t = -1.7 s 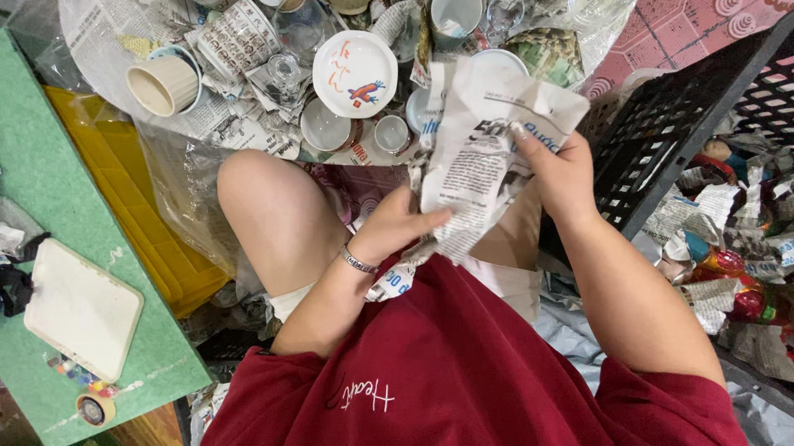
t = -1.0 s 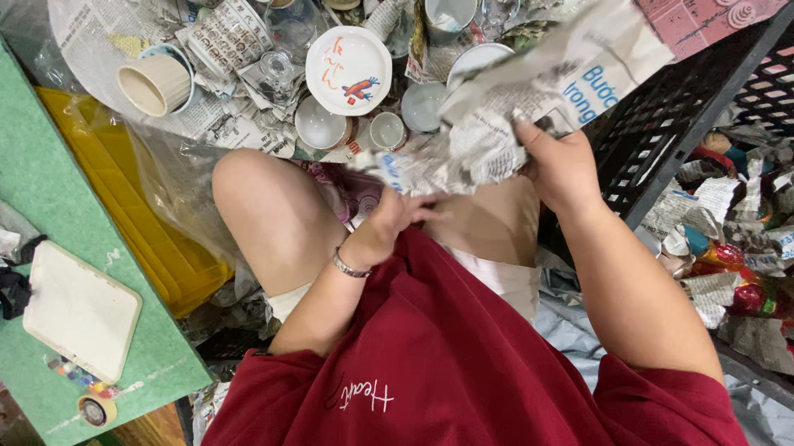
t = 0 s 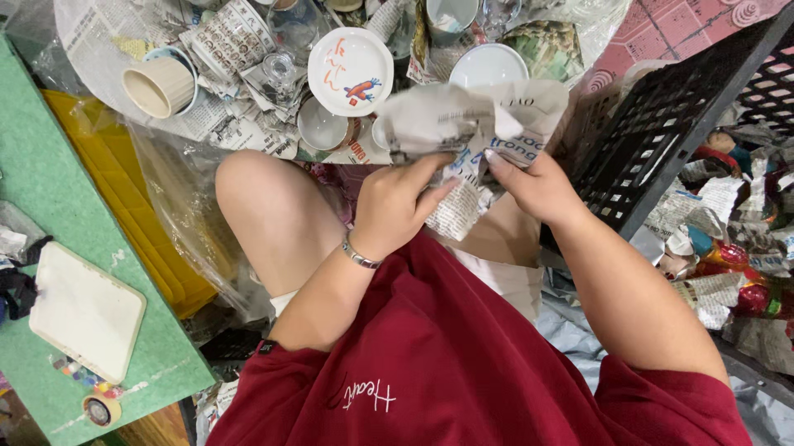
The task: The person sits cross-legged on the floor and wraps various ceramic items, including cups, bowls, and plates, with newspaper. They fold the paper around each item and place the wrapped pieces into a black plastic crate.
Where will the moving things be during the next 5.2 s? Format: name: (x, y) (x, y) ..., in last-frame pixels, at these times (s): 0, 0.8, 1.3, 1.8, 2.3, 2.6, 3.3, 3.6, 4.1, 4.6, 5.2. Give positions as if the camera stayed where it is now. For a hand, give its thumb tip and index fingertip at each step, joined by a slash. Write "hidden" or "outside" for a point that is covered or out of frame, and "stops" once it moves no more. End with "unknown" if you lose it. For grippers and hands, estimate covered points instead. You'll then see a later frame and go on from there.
newspaper sheet with blue headlines: (471, 142) (471, 93) (472, 86) (497, 95) (495, 110) (445, 93) (435, 114) (431, 127) (431, 126) (440, 102) (447, 164)
left hand: (453, 186)/(444, 161) (450, 183)/(435, 164) (418, 161)/(391, 151) (430, 172)/(425, 147) (421, 163)/(435, 153) (394, 160)/(427, 148) (353, 172)/(412, 141) (382, 205)/(421, 157) (393, 229)/(435, 165) (419, 172)/(428, 163) (427, 181)/(432, 171)
right hand: (490, 170)/(483, 148) (485, 161)/(479, 141) (491, 146)/(480, 142) (481, 171)/(475, 145) (479, 158)/(480, 132) (477, 160)/(497, 133) (465, 198)/(455, 190) (446, 226)/(432, 199) (436, 221)/(430, 199) (467, 184)/(528, 114) (479, 181)/(467, 143)

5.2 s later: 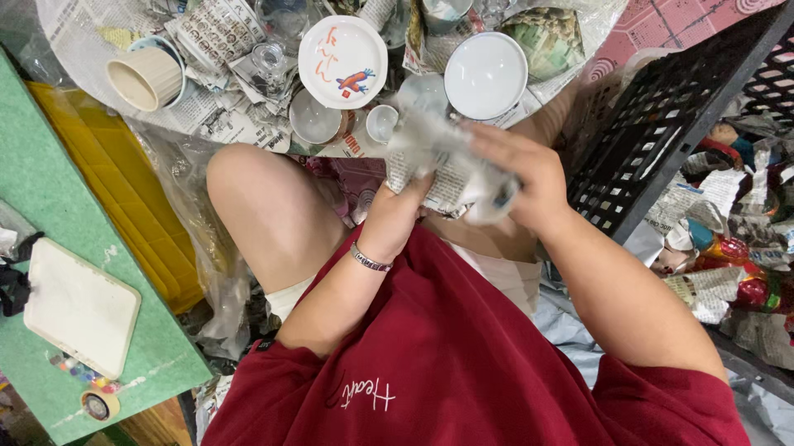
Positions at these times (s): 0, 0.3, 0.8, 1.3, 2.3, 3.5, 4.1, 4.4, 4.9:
newspaper sheet with blue headlines: (447, 161) (431, 159) (398, 170) (480, 150) (456, 155) (460, 184) (459, 157) (454, 170) (459, 180)
left hand: (426, 178)/(432, 168) (373, 179)/(412, 151) (403, 181)/(406, 165) (442, 210)/(440, 156) (438, 187)/(437, 189) (461, 198)/(465, 185) (455, 173)/(443, 161) (425, 166)/(434, 165) (455, 204)/(459, 170)
right hand: (480, 179)/(467, 140) (484, 169)/(441, 156) (469, 213)/(465, 122) (494, 142)/(495, 133) (456, 180)/(484, 108) (470, 201)/(453, 169) (447, 202)/(467, 120) (442, 207)/(467, 115) (458, 217)/(451, 179)

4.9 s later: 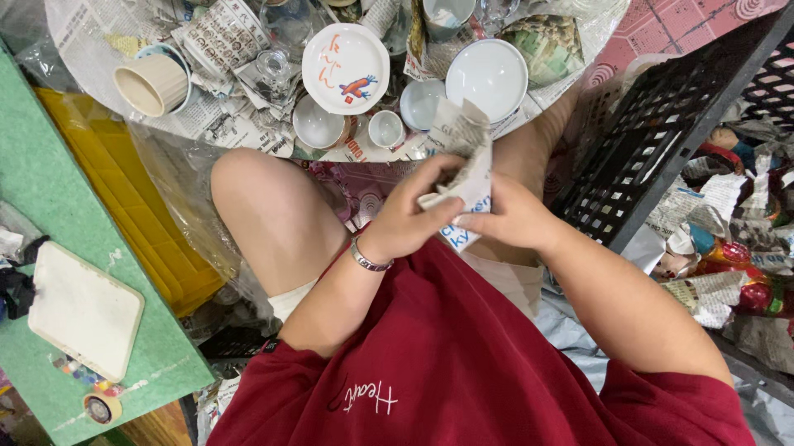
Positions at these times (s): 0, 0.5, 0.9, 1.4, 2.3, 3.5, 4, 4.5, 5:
newspaper sheet with blue headlines: (463, 180) (471, 166) (468, 185) (478, 161) (448, 166) (455, 192) (463, 194) (477, 178) (406, 150)
left hand: (459, 204)/(463, 170) (466, 193)/(463, 199) (460, 192)/(463, 189) (455, 193)/(460, 167) (436, 171)/(430, 170) (451, 197)/(445, 173) (454, 195)/(446, 190) (464, 203)/(467, 191) (372, 166)/(376, 153)
right hand: (462, 217)/(454, 178) (483, 175)/(487, 128) (482, 178)/(462, 141) (484, 186)/(481, 114) (462, 191)/(456, 171) (484, 167)/(473, 160) (483, 166)/(477, 166) (500, 149)/(506, 156) (440, 144)/(438, 141)

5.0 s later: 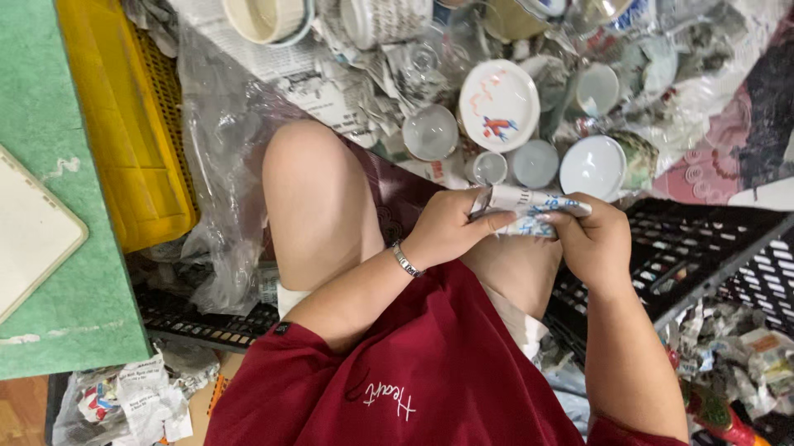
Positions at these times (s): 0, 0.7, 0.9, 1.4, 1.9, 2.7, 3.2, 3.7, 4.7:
newspaper sheet with blue headlines: (527, 211) (323, 30) (335, 32) (350, 31) (383, 46) (343, 50) (357, 47) (355, 43) (350, 34)
white mug with brown lettering: (387, 15) (387, 15) (387, 15) (432, 5) outside (386, 30) (394, 33) (404, 20) (404, 20)
left hand: (508, 217)/(503, 203) (295, 61)/(310, 42) (305, 60)/(318, 43) (326, 53)/(352, 55) (367, 61)/(358, 76) (346, 58)/(332, 37) (369, 57)/(364, 47) (360, 42)/(359, 32) (512, 144)/(521, 137)
right hand: (548, 215)/(547, 211) (359, 90)/outside (367, 75)/outside (416, 27)/outside (446, 17)/outside (366, 61)/outside (380, 70)/outside (440, 89)/(453, 24) (558, 88)/(571, 77)

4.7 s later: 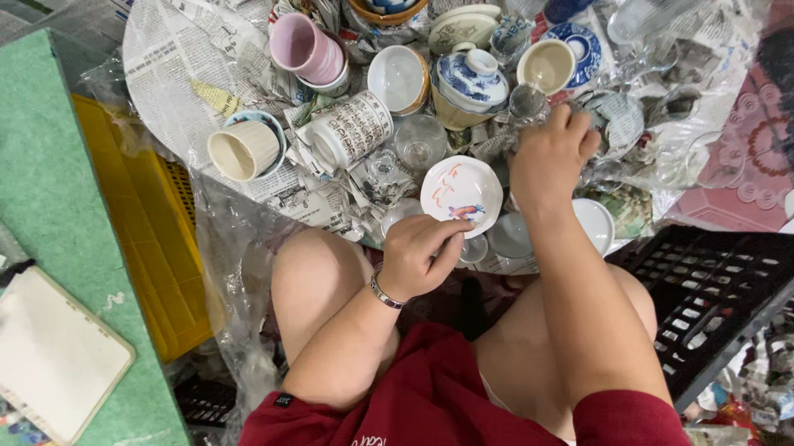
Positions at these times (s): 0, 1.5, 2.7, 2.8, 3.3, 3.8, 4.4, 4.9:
crumpled newspaper strip: hidden (525, 125) (562, 125) (565, 123) (578, 132) (639, 140) (688, 142) (476, 269)
left hand: (459, 232)/(465, 226) (462, 234)/(467, 201) (467, 234)/(468, 199) (466, 234)/(467, 199) (467, 233)/(468, 198) (465, 233)/(465, 200) (467, 236)/(465, 202) (406, 245)/(433, 175)
right hand: (517, 152)/(528, 142) (554, 136)/(553, 128) (590, 131)/(597, 130) (595, 131)/(601, 131) (611, 132)/(621, 138) (728, 152)/(778, 144) outside/(786, 152) (540, 278)/(518, 268)

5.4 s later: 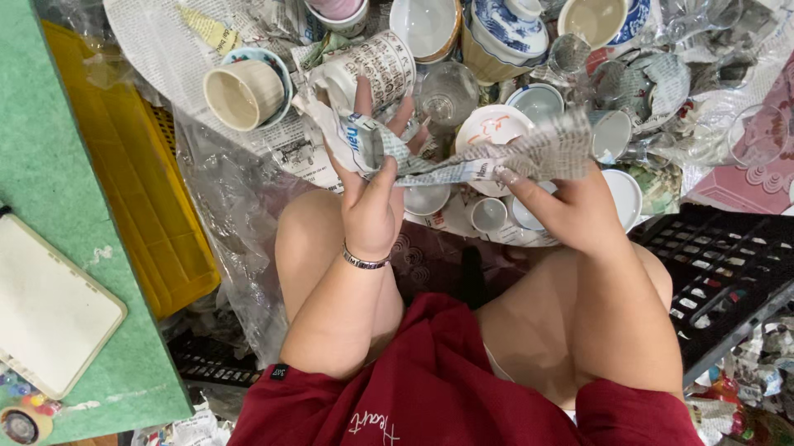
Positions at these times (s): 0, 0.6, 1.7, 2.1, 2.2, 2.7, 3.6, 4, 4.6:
crumpled newspaper strip: (453, 155) (412, 164) (416, 148) (453, 176) (450, 170) (451, 172) (485, 182) stops
white cup with blue stripes: (536, 107) (536, 107) (536, 107) (536, 107) (536, 107) (575, 101) (549, 99) (542, 109) (542, 109)
small pale gray cup: (608, 136) (608, 136) hidden hidden hidden hidden hidden (605, 120) hidden
left hand: (391, 155)/(323, 97) (389, 149)/(415, 100) (426, 166)/(434, 145) (448, 185)/(452, 155) (445, 184)/(453, 153) (447, 183)/(456, 154) (469, 196)/(480, 147) stops
right hand: (512, 191)/(511, 160) (461, 220)/(418, 224) (568, 153)/(571, 103) (561, 125)/(547, 125) (563, 127)/(550, 129) (585, 129)/(594, 117) (554, 131)/(553, 126) (604, 150)/(602, 122) (593, 127)/(583, 106)

